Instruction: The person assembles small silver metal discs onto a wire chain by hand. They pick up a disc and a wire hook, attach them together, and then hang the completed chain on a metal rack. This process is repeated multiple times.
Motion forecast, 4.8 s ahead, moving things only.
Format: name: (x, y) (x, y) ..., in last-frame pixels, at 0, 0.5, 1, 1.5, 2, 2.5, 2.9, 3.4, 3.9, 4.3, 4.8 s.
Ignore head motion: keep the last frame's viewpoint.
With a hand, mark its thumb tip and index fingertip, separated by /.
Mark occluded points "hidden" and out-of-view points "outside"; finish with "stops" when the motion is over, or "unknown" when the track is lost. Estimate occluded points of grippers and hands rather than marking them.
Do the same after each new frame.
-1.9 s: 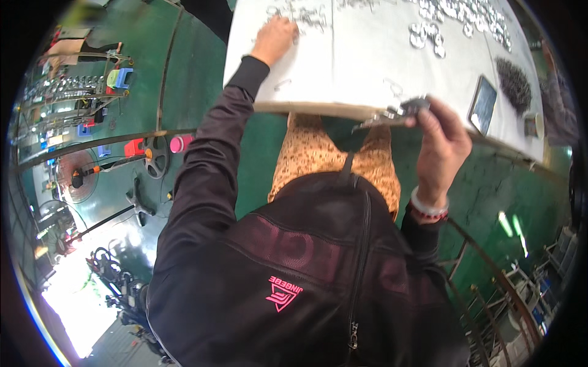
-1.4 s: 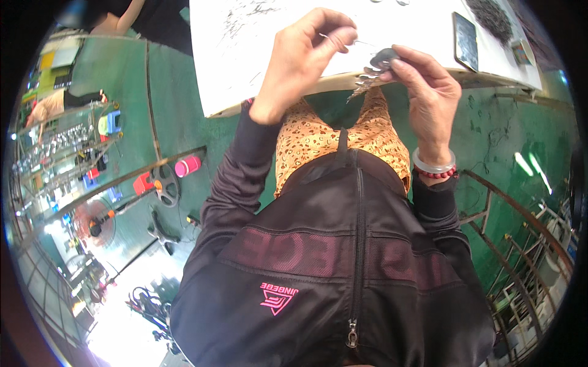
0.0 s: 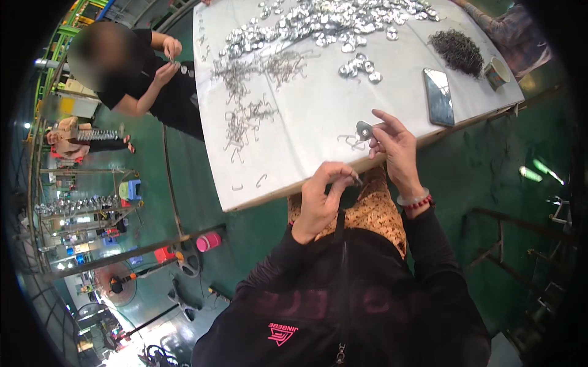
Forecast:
long chain of silver discs: (355, 180) (350, 169) (348, 174) (346, 176) (350, 193) (347, 194) (359, 188) (344, 188) (331, 145) (324, 183) (331, 206)
small wire hook: (355, 175) (347, 166) hidden hidden hidden hidden hidden hidden hidden hidden hidden
silver metal disc: (365, 130) (352, 160) (347, 171) (347, 173) (363, 175) hidden hidden hidden hidden hidden hidden
small wire hook: hidden hidden (351, 81) (343, 103) (360, 169) (357, 170) hidden hidden hidden hidden hidden
silver metal disc: hidden hidden hidden hidden hidden hidden hidden (368, 92) (345, 154) (334, 189) (362, 196)
left hand: (349, 178)/(348, 173) (344, 169)/(337, 163) (344, 87)/(347, 81) (339, 105)/(339, 105) (356, 179)/(357, 170) (345, 176)/(352, 170) (336, 185)/(335, 190) (328, 196)/(323, 189) (313, 149)/(315, 137) (320, 176)/(318, 159) (259, 138)/(257, 137)
right hand: (374, 128)/(373, 110) (366, 163)/(372, 136) (361, 172)/(363, 160) (361, 171)/(361, 162) (373, 174)/(376, 162) (418, 145)/(413, 126) (390, 72)/(391, 62) (368, 99)/(362, 89) (341, 170)/(344, 157) (350, 191)/(355, 178) (367, 202)/(368, 190)

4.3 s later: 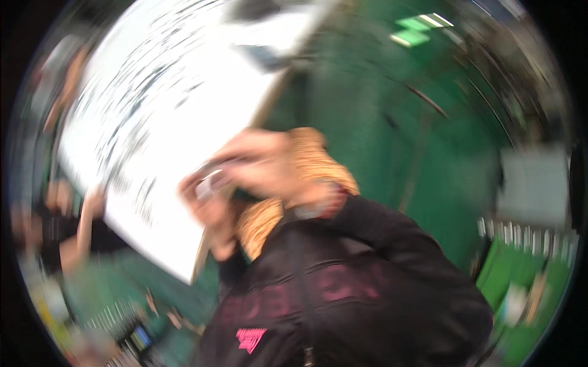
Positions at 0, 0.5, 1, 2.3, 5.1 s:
long chain of silver discs: (210, 183) (235, 193) (241, 192) (364, 129) hidden
silver metal disc: (211, 180) (244, 164) (239, 164) hidden hidden
left hand: (210, 182)/(197, 172) (164, 198)/(163, 200) (153, 208)/(150, 206) (367, 78)/(375, 53) (256, 194)/(258, 184)
right hand: (224, 170)/(217, 159) (251, 164)/(243, 156) (247, 162)/(241, 158) (341, 92)/(365, 74) unknown

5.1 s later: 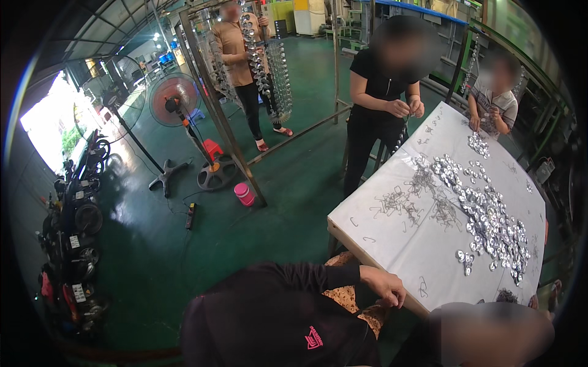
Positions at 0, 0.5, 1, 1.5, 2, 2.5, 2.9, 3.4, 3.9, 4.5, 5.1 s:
small wire hook: hidden hidden hidden (405, 222) (412, 243) (421, 270) (427, 280) (425, 285) (426, 285) (436, 290) (438, 285)
silver metal disc: hidden hidden hidden hidden hidden (474, 277) (425, 283) (427, 289) (426, 287) (429, 294) (424, 288)
silver metal disc: hidden hidden hidden hidden hidden hidden hidden hidden hidden (468, 277) (445, 287)
left hand: (394, 306)/(397, 307) (398, 294)/(402, 296) (388, 280)/(386, 279) (399, 224)/(401, 223) (410, 241)/(411, 241) (417, 273)/(417, 270) (424, 280)/(426, 277) (422, 286)/(425, 282) (422, 283)/(423, 281) (429, 291)/(433, 288) (432, 287)/(433, 285)

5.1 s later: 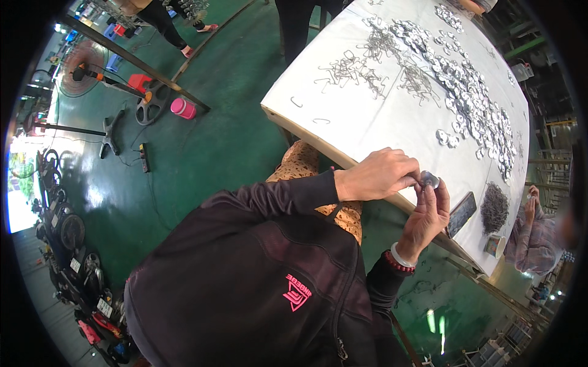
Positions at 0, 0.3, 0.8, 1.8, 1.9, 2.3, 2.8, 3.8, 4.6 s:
small wire hook: (420, 179) (407, 176) hidden hidden hidden hidden hidden hidden hidden
silver metal disc: (402, 183) (397, 178) (409, 179) hidden hidden hidden hidden (275, 358) (281, 354)
silver metal disc: (429, 181) (417, 176) (427, 179) (364, 350) (359, 357) outside (312, 356) (273, 365) (276, 364)
left hand: (412, 183)/(413, 179) (389, 177)/(395, 148) (309, 74)/(309, 74) (366, 344)/(367, 347) (360, 354)/(362, 357) outside (319, 359)/(319, 358) (276, 360)/(277, 360) (278, 348)/(284, 350)
right hand: (430, 187)/(436, 178) (419, 184)/(425, 173) (432, 188)/(438, 176) (357, 348)/(364, 354) (344, 363)/outside outside outside (269, 363)/(267, 365) (272, 363)/(271, 362)

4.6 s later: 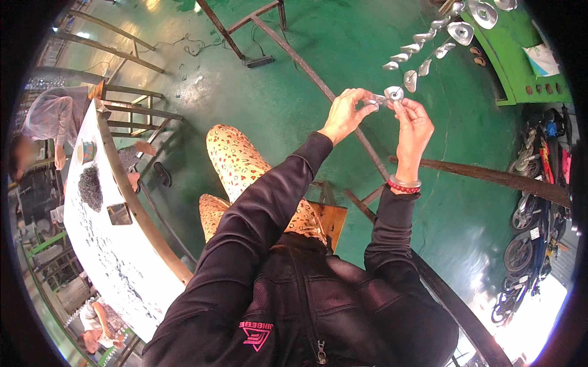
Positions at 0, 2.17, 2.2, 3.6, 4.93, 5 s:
long chain of silver discs: (455, 37) (430, 18) (429, 18) hidden hidden hidden
silver metal disc: (376, 101) (379, 90) (382, 90) hidden hidden hidden
silver metal disc: (394, 94) (406, 67) (406, 72) hidden hidden hidden
left hand: (374, 110)/(370, 98) (383, 96)/(377, 77) (385, 93)/(378, 74) (177, 326)/(177, 298) (204, 330)/(200, 330) (204, 329)/(201, 329)
right hand: (397, 103)/(398, 101) (408, 74)/(407, 70) (406, 79)/(405, 76) (283, 173)/(278, 167) (176, 207)/(175, 208) (178, 209)/(177, 210)

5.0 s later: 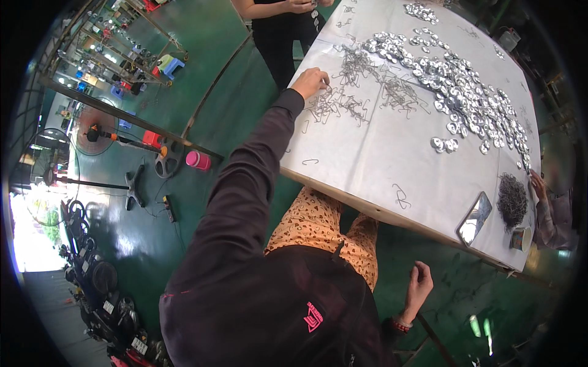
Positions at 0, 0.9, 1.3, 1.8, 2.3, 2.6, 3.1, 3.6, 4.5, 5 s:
small wire hook: hidden (367, 91) (368, 179) (356, 168) stops
left hand: (325, 88)/(327, 83) (362, 89)/(356, 88) (363, 175)/(359, 169) (352, 163)/(349, 157) (281, 118)/(281, 116) (317, 87)/(316, 85) (324, 98)/(323, 97) (327, 272)/(393, 261) (132, 306)/(109, 328) (332, 287)/(377, 258)
right hand: (416, 270)/(417, 265) (416, 263)/(418, 258) (444, 362)/(436, 363) outside outside (476, 335)/(464, 338) (472, 312)/(464, 310) (449, 325)/(442, 316) (418, 286)/(414, 291) (416, 280)/(400, 269)

